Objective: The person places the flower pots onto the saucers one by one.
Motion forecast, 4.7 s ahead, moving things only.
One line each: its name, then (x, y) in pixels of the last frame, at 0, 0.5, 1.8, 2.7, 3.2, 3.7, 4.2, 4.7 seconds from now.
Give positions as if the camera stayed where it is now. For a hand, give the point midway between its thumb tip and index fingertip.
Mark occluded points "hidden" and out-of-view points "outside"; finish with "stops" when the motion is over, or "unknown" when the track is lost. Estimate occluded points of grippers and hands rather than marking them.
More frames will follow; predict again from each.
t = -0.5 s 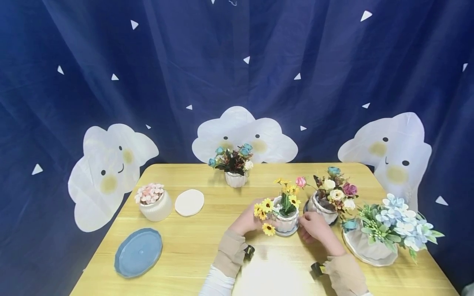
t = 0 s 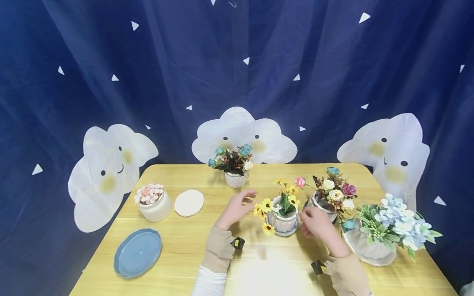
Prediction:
small white saucer: (189, 203) (189, 203) (189, 202) (196, 199) (207, 200) stops
left hand: (254, 199) (225, 190) (178, 202) (182, 204) (194, 204) (197, 203) stops
right hand: (300, 218) (297, 207) (240, 218) (224, 213) (232, 200) (237, 188) (239, 179) (236, 176)

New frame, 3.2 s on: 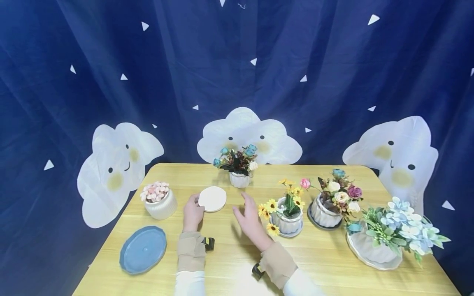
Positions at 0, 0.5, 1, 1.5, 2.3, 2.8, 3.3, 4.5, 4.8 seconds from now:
right hand: (236, 200) (242, 187) (244, 179) (241, 176) (238, 170) (238, 171) (238, 171) (237, 168) (235, 168)

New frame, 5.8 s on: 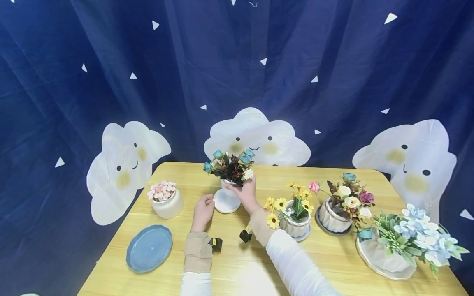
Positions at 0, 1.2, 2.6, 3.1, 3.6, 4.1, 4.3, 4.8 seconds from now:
white pot with teal roses: (232, 178) (224, 191) stops
left hand: (211, 199) (211, 200) (212, 200) (212, 200) (212, 200) (204, 198) (202, 197) (191, 195)
right hand: (230, 177) (224, 188) (224, 190) (223, 190) (227, 192) (235, 195) (236, 199) (224, 211)

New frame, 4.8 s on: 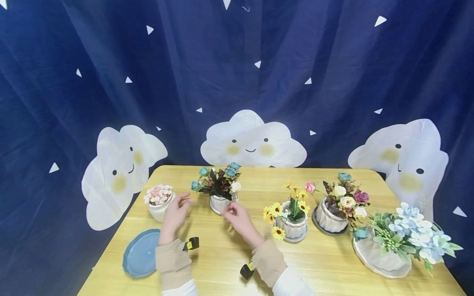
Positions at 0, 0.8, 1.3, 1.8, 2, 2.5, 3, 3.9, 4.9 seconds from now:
large blue saucer: (145, 253) (145, 253) (146, 253) (164, 244) (170, 241) (185, 234) (186, 234) (195, 228) (196, 226)
left hand: (188, 197) (140, 210) (123, 238) unknown
right hand: (222, 214) (212, 224) (214, 224) (210, 227) (209, 228) (207, 230) (206, 230) (213, 225) (213, 225)

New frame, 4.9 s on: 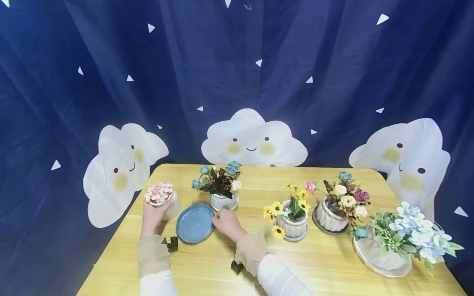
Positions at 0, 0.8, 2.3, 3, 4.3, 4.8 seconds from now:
cream ribbed pot with pink flowers: (162, 201) (162, 201) (177, 204) (192, 212) stops
left hand: (158, 197) (159, 195) (175, 197) (189, 206) (191, 210) (190, 211)

